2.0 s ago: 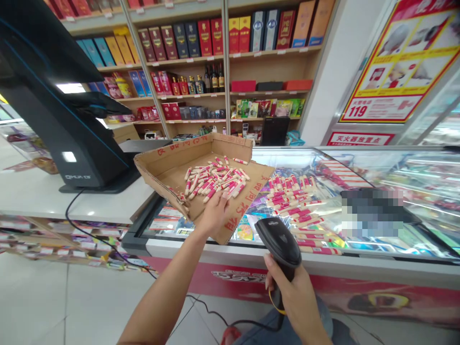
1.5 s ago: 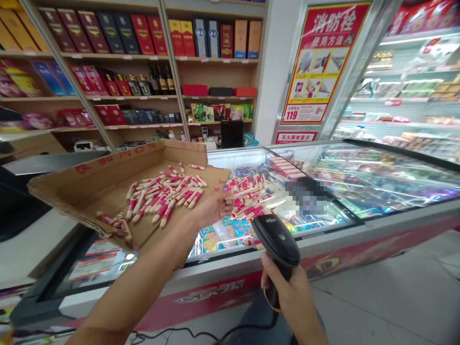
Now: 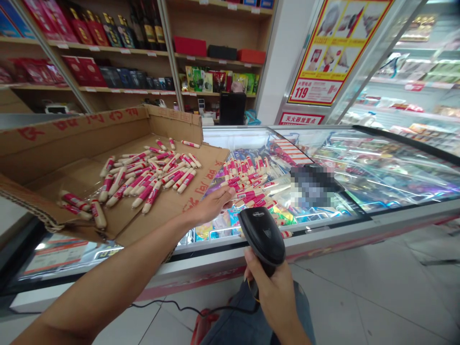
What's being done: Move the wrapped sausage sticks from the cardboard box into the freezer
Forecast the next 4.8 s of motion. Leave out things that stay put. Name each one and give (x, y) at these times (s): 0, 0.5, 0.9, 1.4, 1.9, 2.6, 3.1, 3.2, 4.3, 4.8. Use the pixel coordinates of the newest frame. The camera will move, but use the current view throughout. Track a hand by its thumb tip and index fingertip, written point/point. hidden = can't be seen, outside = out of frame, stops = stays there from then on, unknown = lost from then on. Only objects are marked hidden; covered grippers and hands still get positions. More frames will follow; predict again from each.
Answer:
black handheld barcode scanner: (262, 237) (263, 237) (262, 237) (249, 243) (254, 248) (276, 245) (261, 244) (258, 246) (261, 245) (256, 241)
pink-labelled sausage stick: (243, 196) (243, 196) (241, 194) (203, 189) (190, 196) hidden hidden hidden hidden hidden
pink-labelled sausage stick: hidden hidden hidden hidden hidden hidden hidden (188, 182) (233, 195) (242, 199)
left hand: (239, 192)/(230, 202) (239, 193)/(233, 200) (238, 192)/(230, 200) (196, 194)/(194, 197) (179, 205)/(179, 205) (243, 174)/(236, 170) (185, 187)/(182, 186) (183, 187)/(182, 187) (233, 198)/(231, 207) (235, 200)/(237, 208)
right hand: (246, 248)/(247, 261) (246, 248)/(245, 259) (245, 248)/(245, 257) (230, 257)/(234, 272) (234, 263)/(237, 284) (255, 257)/(253, 268) (242, 260)/(244, 276) (240, 263)/(242, 274) (243, 258)/(244, 273) (238, 253)/(237, 261)

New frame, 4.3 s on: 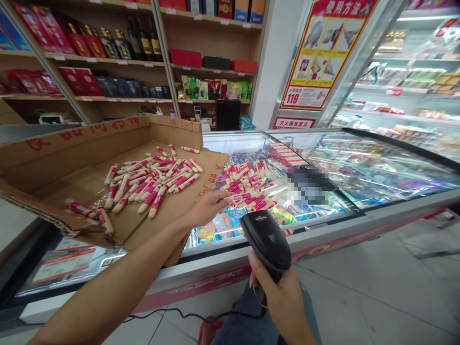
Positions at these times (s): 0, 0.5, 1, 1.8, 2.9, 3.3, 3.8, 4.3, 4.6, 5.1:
black handheld barcode scanner: (266, 242) (261, 239) (262, 238) (266, 238) (288, 243) (286, 244) (266, 244) (265, 244) (275, 242) (273, 241)
pink-labelled sausage stick: (236, 196) (244, 200) (245, 200) (232, 196) hidden hidden hidden hidden hidden hidden
pink-labelled sausage stick: hidden hidden hidden hidden hidden hidden (186, 184) (209, 175) (241, 182) (250, 198)
left hand: (237, 199)/(235, 209) (238, 201)/(240, 209) (238, 202)/(241, 208) (233, 198)/(236, 199) (250, 182)/(248, 186) (241, 181)/(239, 183) (181, 187)/(179, 189) (203, 177)/(203, 182) (237, 186)/(233, 195) (240, 197)/(239, 204)
right hand: (250, 255)/(251, 270) (245, 251)/(244, 260) (245, 251)/(245, 263) (251, 251)/(251, 258) (273, 256)/(271, 269) (270, 259)/(269, 278) (250, 261)/(253, 280) (251, 258)/(252, 269) (259, 256)/(259, 270) (258, 252)/(259, 263)

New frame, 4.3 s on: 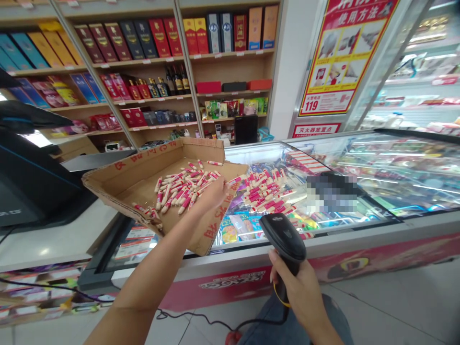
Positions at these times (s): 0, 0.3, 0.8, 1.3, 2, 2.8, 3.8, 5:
black handheld barcode scanner: (283, 240) (293, 239) (292, 239) (286, 237) (285, 237) (296, 239) (290, 238) (251, 236)
pink-labelled sausage stick: (232, 182) (260, 188) (269, 201) (269, 203) (269, 203) (257, 184) hidden hidden
left hand: (227, 185)/(227, 189) (256, 191)/(253, 199) (259, 200)/(259, 207) (260, 202)/(262, 209) (260, 202)/(260, 209) (254, 187)/(255, 190) (250, 187)/(247, 186) (202, 193)/(204, 192)
right hand: (270, 250)/(272, 262) (277, 249)/(279, 263) (277, 247)/(279, 259) (272, 244)/(272, 255) (271, 244)/(272, 257) (282, 248)/(282, 258) (274, 251)/(279, 271) (238, 248)/(244, 266)

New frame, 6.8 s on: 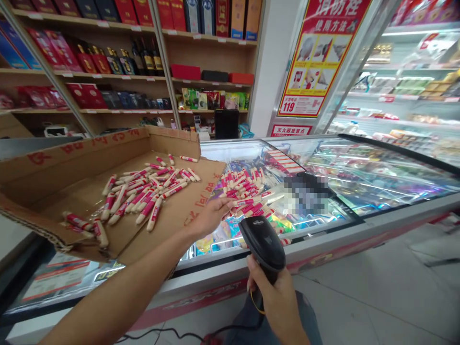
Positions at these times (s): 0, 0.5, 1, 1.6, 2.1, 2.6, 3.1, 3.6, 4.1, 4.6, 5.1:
black handheld barcode scanner: (263, 245) (264, 243) (263, 242) (269, 246) (269, 253) (247, 251) (218, 261) (241, 252) (278, 233) (264, 236) (262, 237)
pink-labelled sausage stick: (242, 202) (248, 207) (248, 207) (234, 197) hidden hidden hidden hidden hidden hidden hidden
pink-labelled sausage stick: hidden hidden hidden hidden hidden (156, 205) (156, 212) (176, 189) (229, 189) (239, 200) (242, 205)
left hand: (238, 201)/(231, 214) (241, 206)/(236, 220) (241, 205)/(237, 220) (228, 205)/(234, 200) (230, 207)/(228, 203) (160, 218)/(151, 213) (149, 223)/(149, 225) (172, 193)/(168, 205) (231, 187)/(222, 199) (236, 202)/(228, 214) (238, 205)/(231, 217)
right hand: (248, 256)/(248, 268) (248, 253)/(249, 270) (248, 253)/(249, 266) (254, 258)/(253, 266) (250, 266)/(254, 297) (230, 271)/(239, 303) (201, 284)/(209, 289) (225, 274)/(229, 280) (262, 245)/(257, 252) (251, 247)/(249, 252) (249, 248)/(248, 254)

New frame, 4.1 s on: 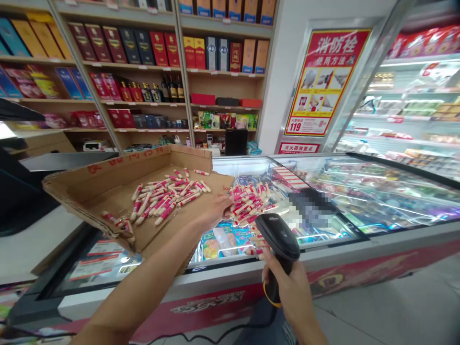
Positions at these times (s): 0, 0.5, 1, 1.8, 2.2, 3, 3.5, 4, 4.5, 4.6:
black handheld barcode scanner: (278, 239) (267, 243) (265, 244) (265, 243) (268, 244) (278, 247) (285, 252) (268, 250) stops
pink-labelled sausage stick: (236, 199) (245, 210) (248, 214) (248, 213) (245, 208) hidden hidden hidden hidden hidden
left hand: (239, 198)/(230, 208) (243, 211)/(235, 222) (244, 214)/(237, 224) (243, 213)/(237, 225) (240, 212)/(236, 221) (246, 198)/(245, 198) (244, 196)/(241, 194) (183, 204)/(182, 203) (180, 201)/(184, 199) (185, 198)/(188, 197)
right hand: (263, 248)/(260, 256) (254, 251)/(253, 258) (253, 253)/(252, 260) (252, 250)/(252, 261) (255, 251)/(254, 257) (262, 257)/(262, 274) (270, 260)/(268, 267) (254, 261)/(257, 286) (250, 264)/(255, 291) (251, 264)/(256, 288)

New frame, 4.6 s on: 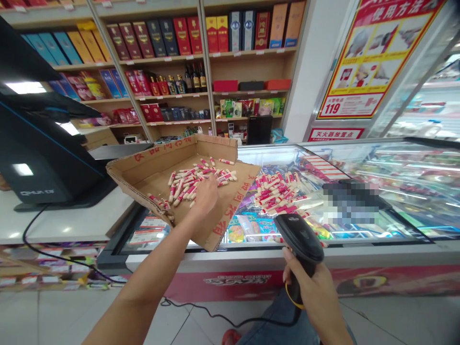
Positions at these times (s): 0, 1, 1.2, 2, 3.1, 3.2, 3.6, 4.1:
black handheld barcode scanner: (299, 241) (304, 237) (302, 235) (300, 236) (323, 247) (322, 246) (288, 233) (256, 231)
pink-labelled sausage stick: (217, 175) (284, 202) (286, 204) (284, 202) hidden hidden hidden hidden
left hand: (213, 184)/(216, 183) (274, 201)/(278, 208) (276, 202)/(278, 211) (275, 202)/(277, 209) (281, 211)/(282, 205) (274, 202)/(272, 199) (204, 192)/(204, 191) (198, 203)/(195, 203)
right hand: (283, 248)/(286, 271) (289, 241)/(285, 246) (287, 241)/(284, 245) (286, 242)/(283, 245) (306, 254)/(307, 271) (303, 252)/(305, 275) (272, 243)/(275, 264) (245, 243)/(250, 256)

